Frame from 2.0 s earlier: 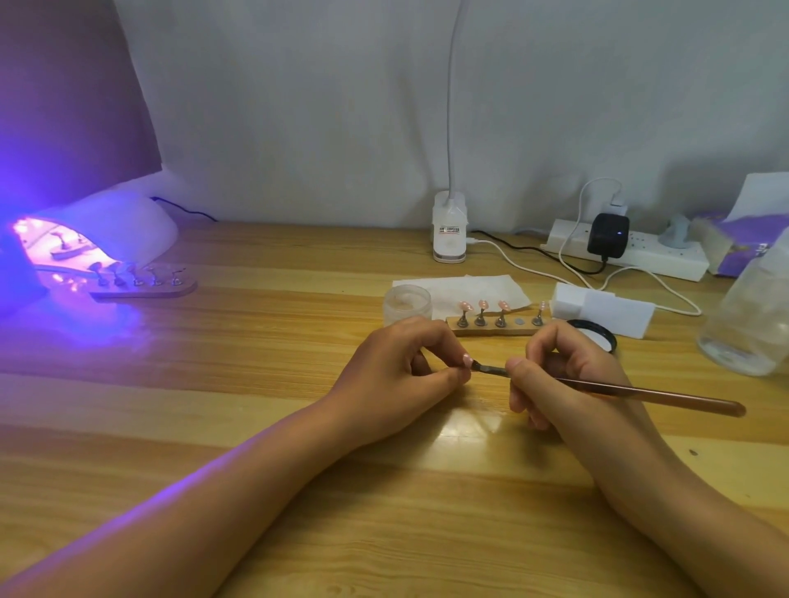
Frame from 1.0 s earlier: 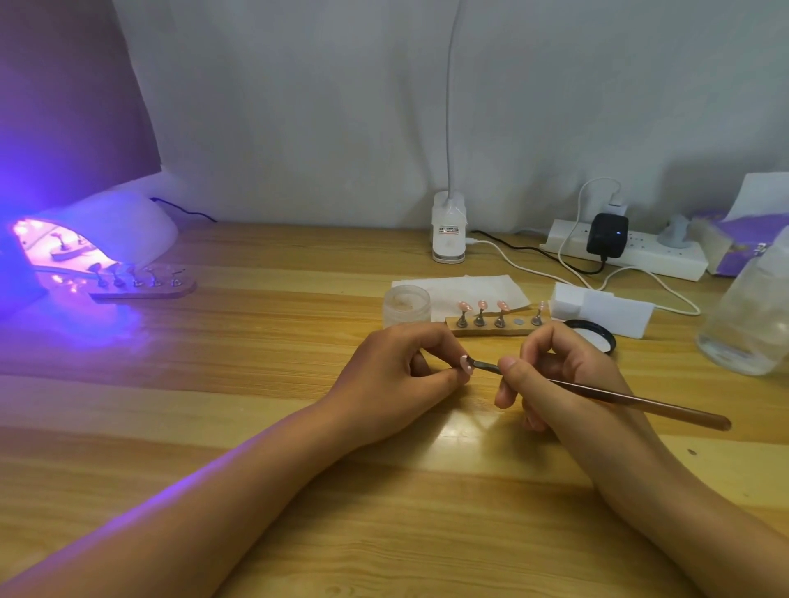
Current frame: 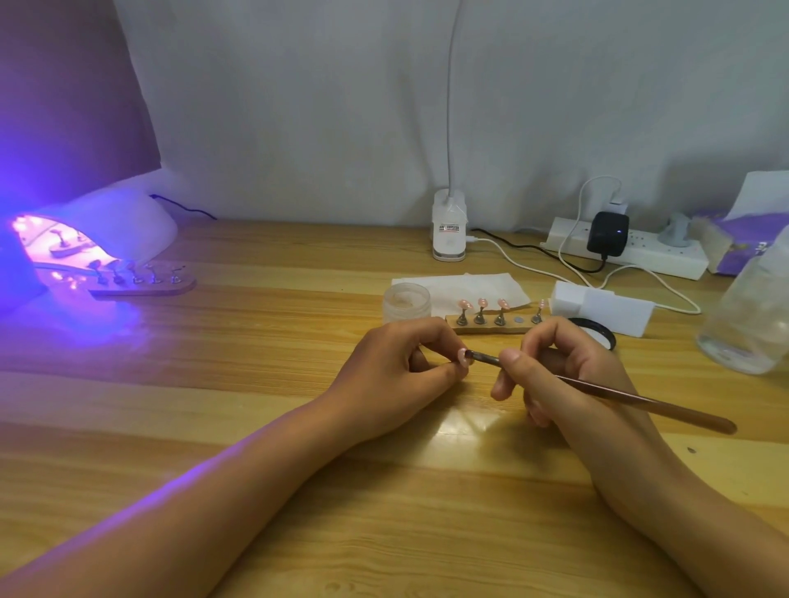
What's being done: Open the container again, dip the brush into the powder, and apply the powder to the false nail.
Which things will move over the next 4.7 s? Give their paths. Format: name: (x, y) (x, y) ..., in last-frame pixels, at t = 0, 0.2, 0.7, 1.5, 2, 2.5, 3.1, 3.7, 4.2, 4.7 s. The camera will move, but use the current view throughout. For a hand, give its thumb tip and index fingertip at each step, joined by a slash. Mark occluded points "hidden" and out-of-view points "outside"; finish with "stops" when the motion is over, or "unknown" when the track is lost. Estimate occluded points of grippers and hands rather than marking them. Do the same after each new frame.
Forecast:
copper-handled nail brush: (602, 391) (600, 396) (601, 395) (612, 397) (603, 405) (601, 401) (613, 403) stops
right hand: (501, 348)/(510, 358) (492, 358)/(508, 361) (494, 359)/(512, 357) (498, 365)/(518, 360) (486, 375)/(507, 368) (488, 364)/(506, 359) (493, 383)/(515, 380) (492, 378)/(505, 376) stops

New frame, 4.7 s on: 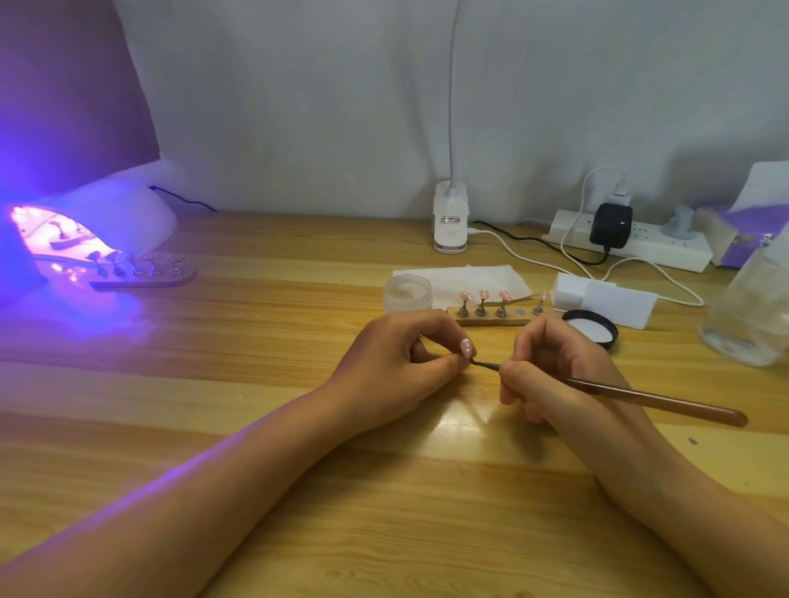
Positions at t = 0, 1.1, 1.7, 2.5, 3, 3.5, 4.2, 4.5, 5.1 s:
copper-handled nail brush: (610, 392) (626, 392) (563, 396) (610, 358) (604, 358) (599, 361) (578, 371) (578, 372) (572, 365)
pink false nail on metal stand: (467, 349) (472, 344) (482, 355) (537, 328) (531, 330) (528, 326) (518, 335) stops
pink false nail on metal stand: (540, 305) (540, 305) (540, 305) (540, 305) (540, 305) (533, 300) (540, 337) (540, 342) (544, 342)
wooden nail holder base: (497, 318) (497, 318) (497, 318) (497, 318) (497, 318) (494, 333) (488, 347) (491, 351) (491, 353)
left hand: (461, 357)/(467, 357) (465, 357)/(472, 353) (483, 374)/(466, 340) (484, 373)/(469, 304) (495, 376)/(473, 306) (481, 347)/(470, 319) (448, 353)/(455, 332) stops
right hand: (493, 367)/(508, 365) (503, 349)/(519, 346) (491, 351)/(490, 344) (534, 326)/(568, 287) (530, 327)/(561, 290) (524, 325)/(558, 286) (514, 346)/(536, 298) (512, 346)/(533, 301) (522, 351)/(540, 298)

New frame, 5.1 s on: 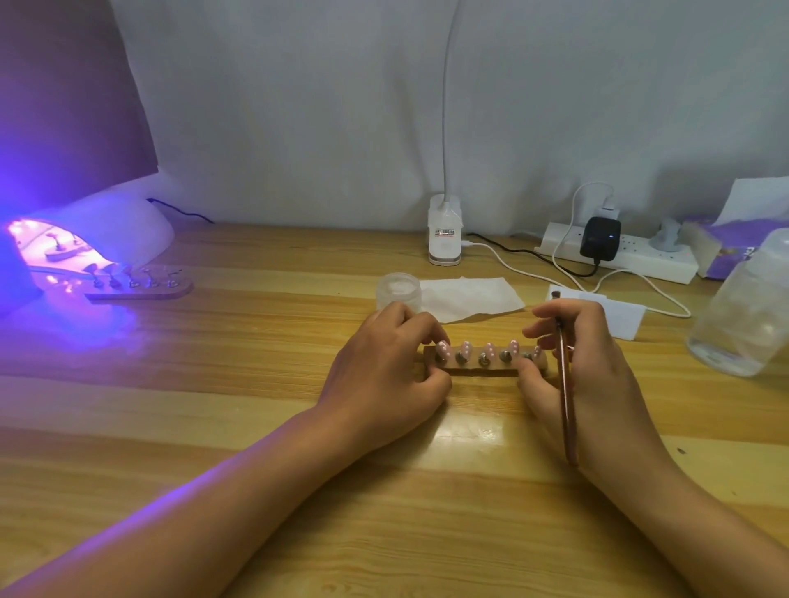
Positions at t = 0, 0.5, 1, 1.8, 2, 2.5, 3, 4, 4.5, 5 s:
copper-handled nail brush: (563, 376) (565, 378) (563, 379) (553, 387) (548, 390) (540, 390) (558, 377) (540, 398) (541, 396) (556, 397)
pink false nail on metal stand: (510, 351) (509, 352) (508, 351) (509, 310) stops
pink false nail on metal stand: (535, 354) (534, 352) (533, 353) (508, 369) (503, 369) (499, 367) (489, 371) stops
wooden nail holder base: (485, 365) (485, 368) (485, 369) (486, 328) stops
small frosted jar: (398, 292) (398, 292) (398, 292) (398, 292) (398, 292) (398, 292) (415, 318) (460, 353) stops
left hand: (444, 363)/(451, 344) (441, 359)/(447, 342) (442, 357)/(447, 343) (449, 356)/(439, 328) (440, 344)/(429, 314) (423, 328)/(370, 273) (436, 337)/(391, 292) (480, 387)/(443, 318) (478, 387)/(444, 318) (475, 382)/(443, 315)
right hand: (515, 362)/(531, 310) (524, 356)/(531, 315) (523, 358)/(531, 317) (505, 366)/(512, 329) (500, 372)/(504, 332) (491, 379)/(503, 330) (507, 333)/(507, 308) (481, 378)/(489, 367) (484, 376)/(491, 369) (494, 368)/(500, 361)

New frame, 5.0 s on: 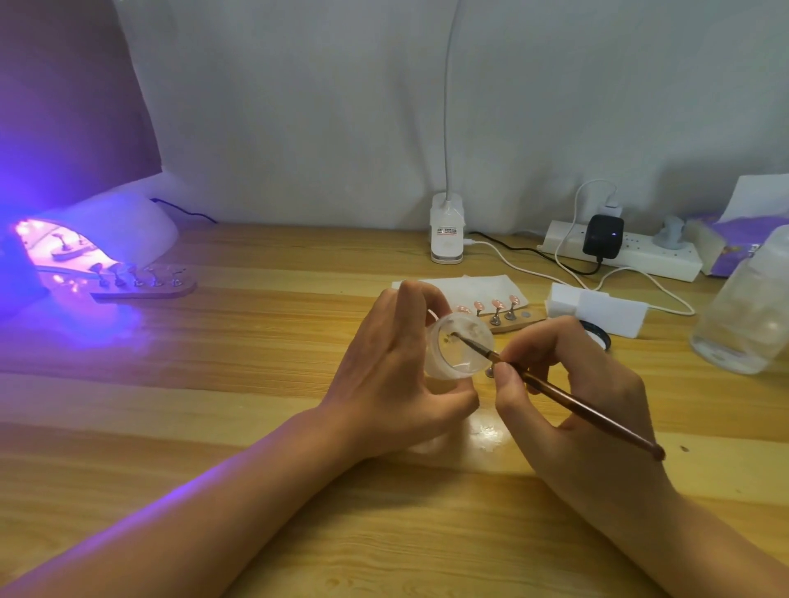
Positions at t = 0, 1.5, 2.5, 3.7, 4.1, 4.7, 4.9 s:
copper-handled nail brush: (557, 395) (517, 380) (518, 381) (594, 382) (588, 388) (589, 395) (583, 390)
pink false nail on metal stand: (489, 371) (471, 359) (469, 359) (464, 356) stops
small frosted jar: (457, 346) (371, 312) stops
left hand: (477, 379)/(445, 313) (474, 373)/(473, 356) (465, 365)/(466, 357) (458, 361)/(466, 358) (459, 364)/(466, 360) (460, 363)/(465, 356) (462, 363)/(464, 353)
right hand: (496, 366)/(501, 359) (477, 394)/(486, 352) (480, 394)/(487, 348) (506, 341)/(516, 357) (497, 352)/(512, 365) (493, 367)/(509, 368) (493, 357)/(507, 356)

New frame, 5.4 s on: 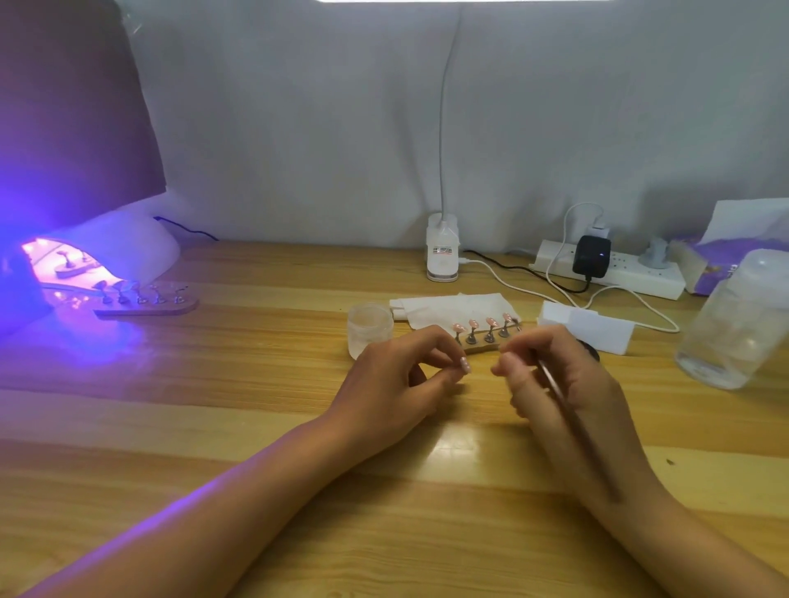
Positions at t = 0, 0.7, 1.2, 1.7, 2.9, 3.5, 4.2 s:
copper-handled nail brush: (571, 413) (589, 372) (591, 373) (569, 376) (561, 372) (576, 418) (621, 419)
pink false nail on metal stand: (505, 325) (505, 325) (510, 351) (513, 359) hidden hidden hidden
pink false nail on metal stand: (465, 365) (546, 337) (548, 345) (538, 355) hidden hidden hidden
wooden nail holder base: (486, 343) (486, 343) (489, 371) stops
small frosted jar: (369, 328) (369, 328) (369, 328) (369, 328) (463, 356) (473, 409) (513, 406)
black jar lid: (588, 351) (588, 351) (588, 351) hidden (537, 349) (513, 391) (550, 400)
left hand: (462, 373)/(464, 368) (472, 366)/(449, 318) (456, 373)/(448, 355) (454, 371)/(448, 352) (487, 391)/(447, 320) (513, 444)/(492, 361) (546, 450)/(526, 356)
right hand: (498, 358)/(501, 348) (534, 347)/(556, 309) (539, 353)/(558, 314) (525, 368)/(539, 324) (508, 393)/(549, 313) (494, 421)/(510, 344) (561, 356)/(560, 351)

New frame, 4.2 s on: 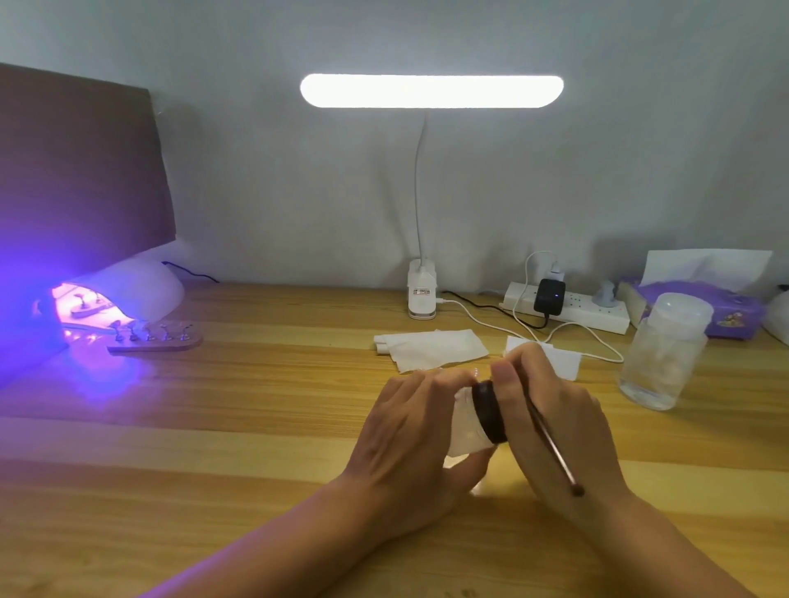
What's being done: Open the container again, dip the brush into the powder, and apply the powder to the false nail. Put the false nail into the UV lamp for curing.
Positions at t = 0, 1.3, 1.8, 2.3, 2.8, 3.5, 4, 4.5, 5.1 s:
copper-handled nail brush: (542, 425) (527, 419) (513, 435) (515, 433) (598, 374) (484, 322) (471, 361) stops
pink false nail on metal stand: hidden hidden (463, 379) (463, 379) (463, 379) (463, 379) (522, 367) outside outside
pink false nail on metal stand: hidden hidden (469, 379) (469, 379) (469, 379) (469, 379) (551, 362) outside outside
wooden nail holder base: (460, 396) (460, 396) (460, 396) (460, 396) (460, 396) (460, 396) (502, 384) outside outside
small frosted jar: (470, 422) (446, 418) (448, 426) (455, 438) (372, 363) (369, 360) (369, 360) (369, 360) hidden
black jar lid: (489, 412) (459, 400) (458, 415) (466, 428) (376, 345) (370, 343) (370, 343) (370, 343) hidden
left hand: (497, 459)/(477, 380) (480, 442)/(442, 368) (477, 452)/(445, 379) (485, 460)/(455, 387) (395, 362)/(364, 332) (431, 395)/(410, 370) (470, 391)/(472, 373) outside outside
right hand: (494, 377)/(501, 375) (470, 379)/(473, 365) (454, 405)/(477, 385) (451, 408)/(474, 391) (564, 355)/(542, 336) (476, 330)/(469, 313) (566, 392)/(542, 351) outside outside

